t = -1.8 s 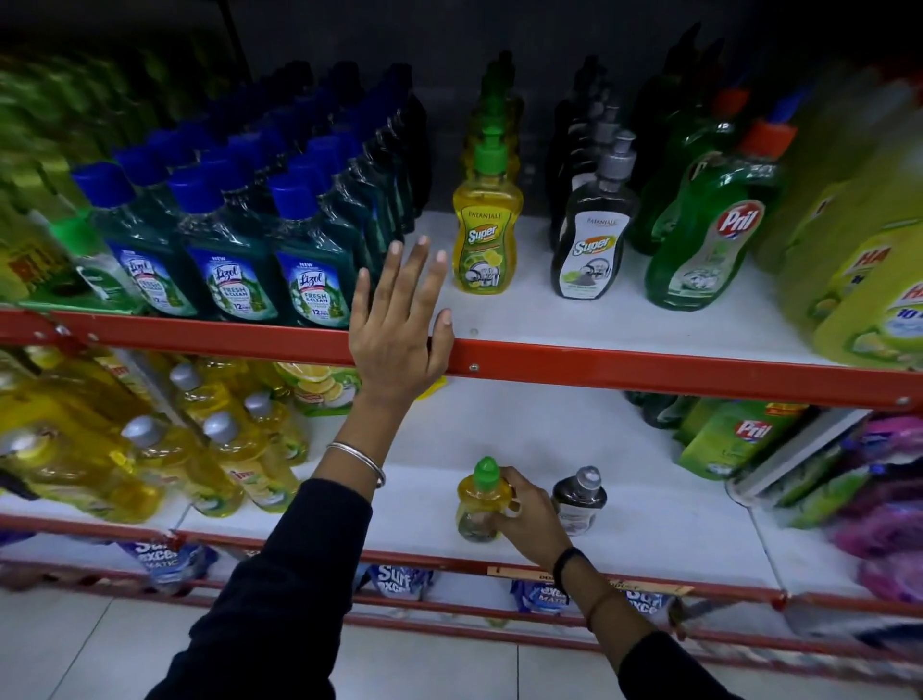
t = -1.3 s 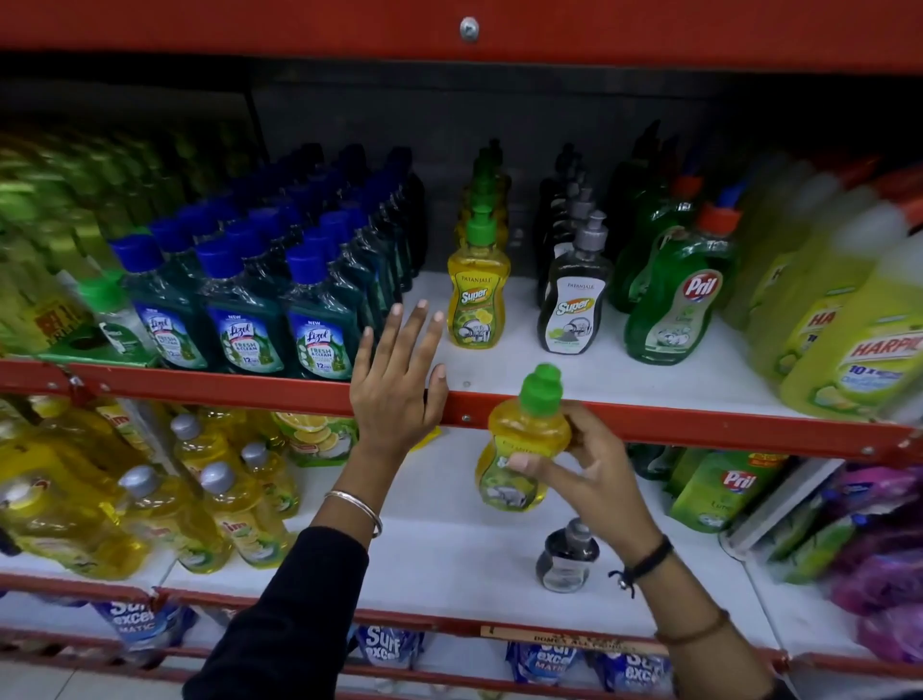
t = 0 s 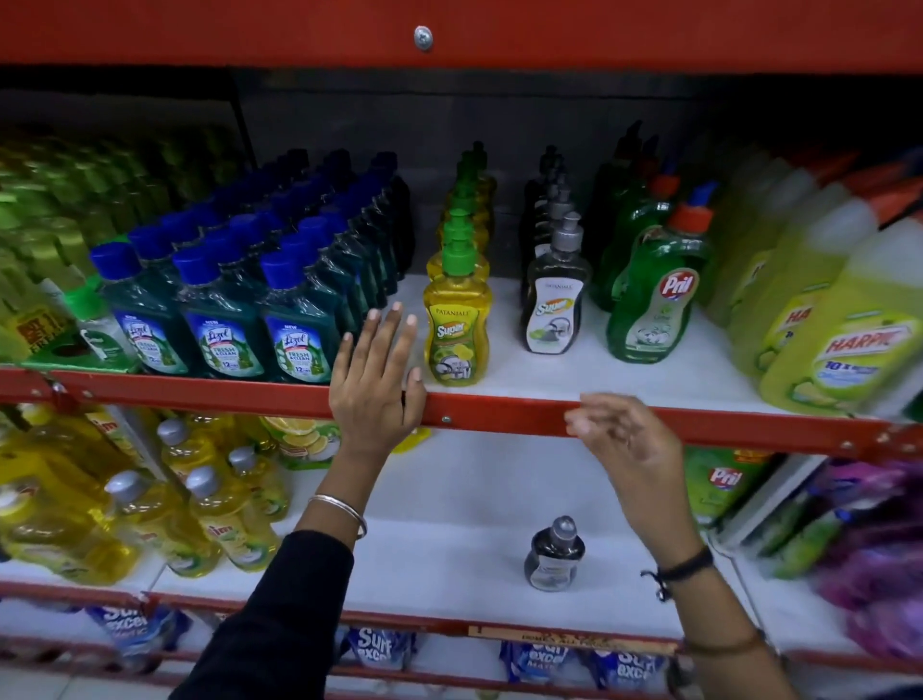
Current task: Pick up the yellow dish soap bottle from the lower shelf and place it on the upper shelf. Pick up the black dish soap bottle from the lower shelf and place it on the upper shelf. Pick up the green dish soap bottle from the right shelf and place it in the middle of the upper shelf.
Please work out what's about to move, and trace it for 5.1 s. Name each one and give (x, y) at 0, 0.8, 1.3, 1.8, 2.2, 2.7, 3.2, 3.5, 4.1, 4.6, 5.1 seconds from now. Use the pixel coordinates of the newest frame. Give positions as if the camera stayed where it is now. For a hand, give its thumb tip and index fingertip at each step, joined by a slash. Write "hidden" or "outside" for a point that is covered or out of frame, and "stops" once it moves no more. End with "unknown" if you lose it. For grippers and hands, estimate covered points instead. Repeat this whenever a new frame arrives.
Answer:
black dish soap bottle with grey cap: (554, 556) (560, 552) (621, 398) (572, 326) stops
green Pril dish soap bottle: hidden outside outside outside outside outside outside outside (871, 299) (704, 323) (724, 325)
left hand: (412, 357)/(406, 309) (409, 359)/(401, 307) (409, 356)/(399, 305) (408, 357)/(397, 304) (516, 359)/(510, 305) (555, 331)/(534, 273) (549, 331)/(528, 277) (549, 333)/(527, 279) (551, 331)/(527, 276) (556, 335)/(534, 279) (723, 363)/(687, 305)
right hand: (575, 423)/(579, 403) (560, 567)/(554, 526) (618, 405)/(631, 353) (573, 325)/(590, 295) (600, 328)/(607, 296) outside outside outside (804, 303)/(856, 257) (666, 320)/(705, 290) (800, 333)/(760, 316)

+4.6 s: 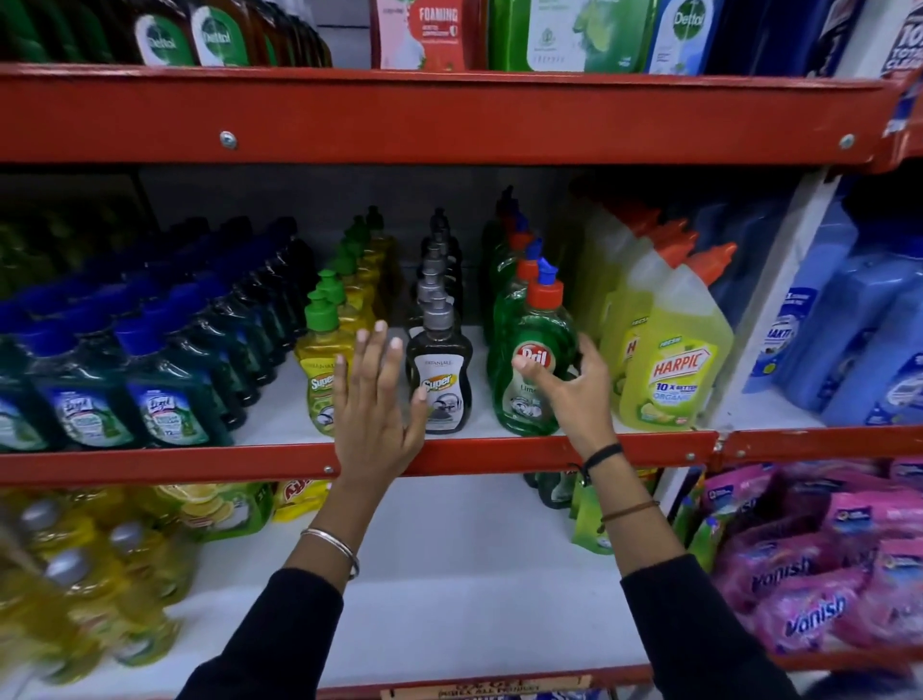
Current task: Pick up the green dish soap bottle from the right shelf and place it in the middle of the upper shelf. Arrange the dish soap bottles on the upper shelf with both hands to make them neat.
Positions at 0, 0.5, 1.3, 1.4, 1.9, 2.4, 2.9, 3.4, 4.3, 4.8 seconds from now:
left hand: (418, 380)/(390, 332) (532, 395)/(515, 346) (471, 359)/(499, 338) (471, 353)/(502, 332) (482, 353)/(505, 329) (379, 372)/(395, 337) (356, 374)/(396, 338) (351, 371)/(396, 340) (246, 394)/(274, 348) (213, 372)/(281, 329)
right hand: (515, 359)/(546, 331) (607, 363)/(593, 350) (622, 354)/(574, 353) (623, 356)/(574, 354) (622, 355)/(565, 357) (492, 413)/(476, 372) (489, 354)/(457, 346) (497, 361)/(459, 350) (398, 424)/(401, 382) (341, 365)/(352, 345)

